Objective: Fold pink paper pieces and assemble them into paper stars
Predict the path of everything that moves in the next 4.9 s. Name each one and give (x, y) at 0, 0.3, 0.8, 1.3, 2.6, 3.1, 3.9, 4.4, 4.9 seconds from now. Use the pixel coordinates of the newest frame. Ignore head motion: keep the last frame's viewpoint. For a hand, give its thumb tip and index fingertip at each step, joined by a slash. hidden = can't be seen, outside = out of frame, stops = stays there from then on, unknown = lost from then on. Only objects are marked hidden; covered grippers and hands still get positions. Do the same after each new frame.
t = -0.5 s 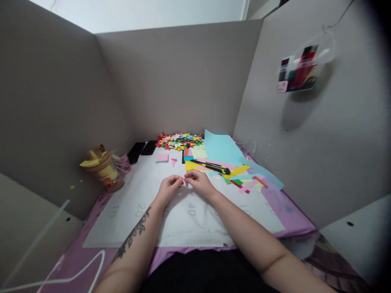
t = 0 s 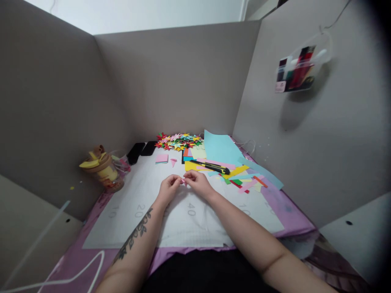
left hand: (181, 179)/(182, 182) (184, 181)/(181, 173) (179, 178)/(178, 181) (180, 180)/(178, 179) (181, 179)/(179, 176) (183, 180)/(182, 181) (180, 178)/(180, 181) (182, 177)/(181, 179) (182, 179)/(183, 178)

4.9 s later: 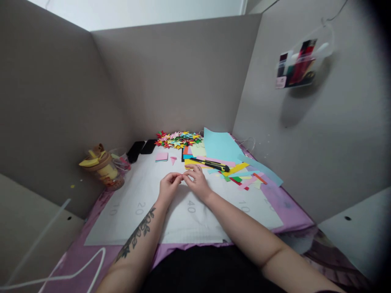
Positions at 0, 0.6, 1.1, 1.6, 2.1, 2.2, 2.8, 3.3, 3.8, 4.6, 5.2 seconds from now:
folded pink paper piece: (183, 177) (182, 178) (182, 178) (183, 182) (183, 181) (182, 181) (179, 179) (182, 184) (180, 180) (183, 177) (181, 176)
left hand: (182, 177)/(183, 176) (181, 176)/(181, 178) (185, 181)/(180, 172) (179, 179)/(181, 181) (180, 178)/(180, 181) (178, 177)/(179, 179) (172, 175)/(173, 177) (179, 179)/(177, 175) (179, 179)/(177, 173) (174, 174)/(175, 171) (181, 179)/(180, 174)
right hand: (185, 176)/(183, 178) (186, 175)/(185, 175) (187, 175)/(188, 173) (185, 178)/(187, 175) (185, 179)/(186, 176) (185, 179)/(186, 176) (187, 176)/(189, 174) (181, 179)/(182, 177) (181, 178)/(182, 175) (187, 173)/(187, 170) (185, 175)/(185, 172)

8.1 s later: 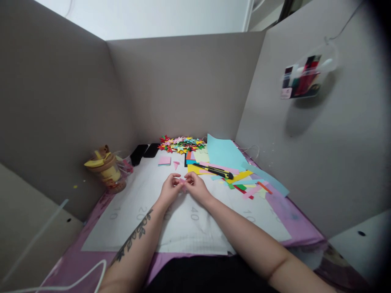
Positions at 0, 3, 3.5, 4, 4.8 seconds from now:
folded pink paper piece: (177, 164) (177, 164) (176, 166) (175, 177) (175, 177)
right hand: (185, 183)/(185, 178) (184, 167)/(180, 164) (183, 170)/(176, 167) (179, 169)/(174, 171) (166, 167)/(167, 167)

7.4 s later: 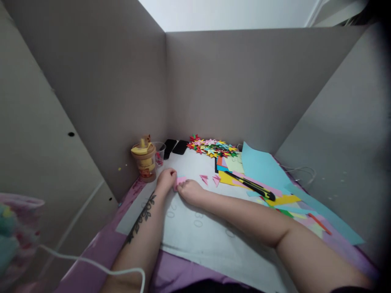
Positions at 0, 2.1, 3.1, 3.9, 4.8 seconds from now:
pink square paper sheet: hidden (181, 175) (212, 196) (212, 203) (215, 206)
left hand: (174, 173)/(176, 174) (180, 176)/(179, 179) (208, 191)/(206, 186) (204, 199)/(210, 196) (212, 213)/(213, 214)
right hand: (181, 191)/(180, 192) (184, 196)/(184, 186) (224, 196)/(219, 184) (220, 204)/(215, 203) (221, 208)/(217, 209)

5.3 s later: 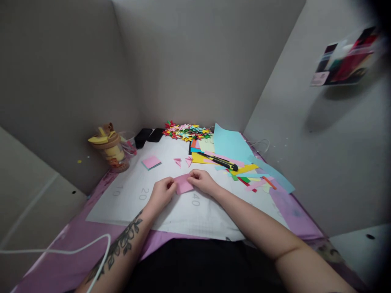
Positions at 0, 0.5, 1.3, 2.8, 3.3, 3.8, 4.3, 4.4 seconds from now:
left hand: (176, 184)/(177, 189) (174, 187)/(177, 187) (173, 188)/(178, 186) (175, 201)/(183, 191) stops
right hand: (189, 179)/(189, 181) (188, 186)/(179, 184) (185, 191)/(178, 189) (187, 186)/(179, 186) (187, 187)/(179, 188) stops

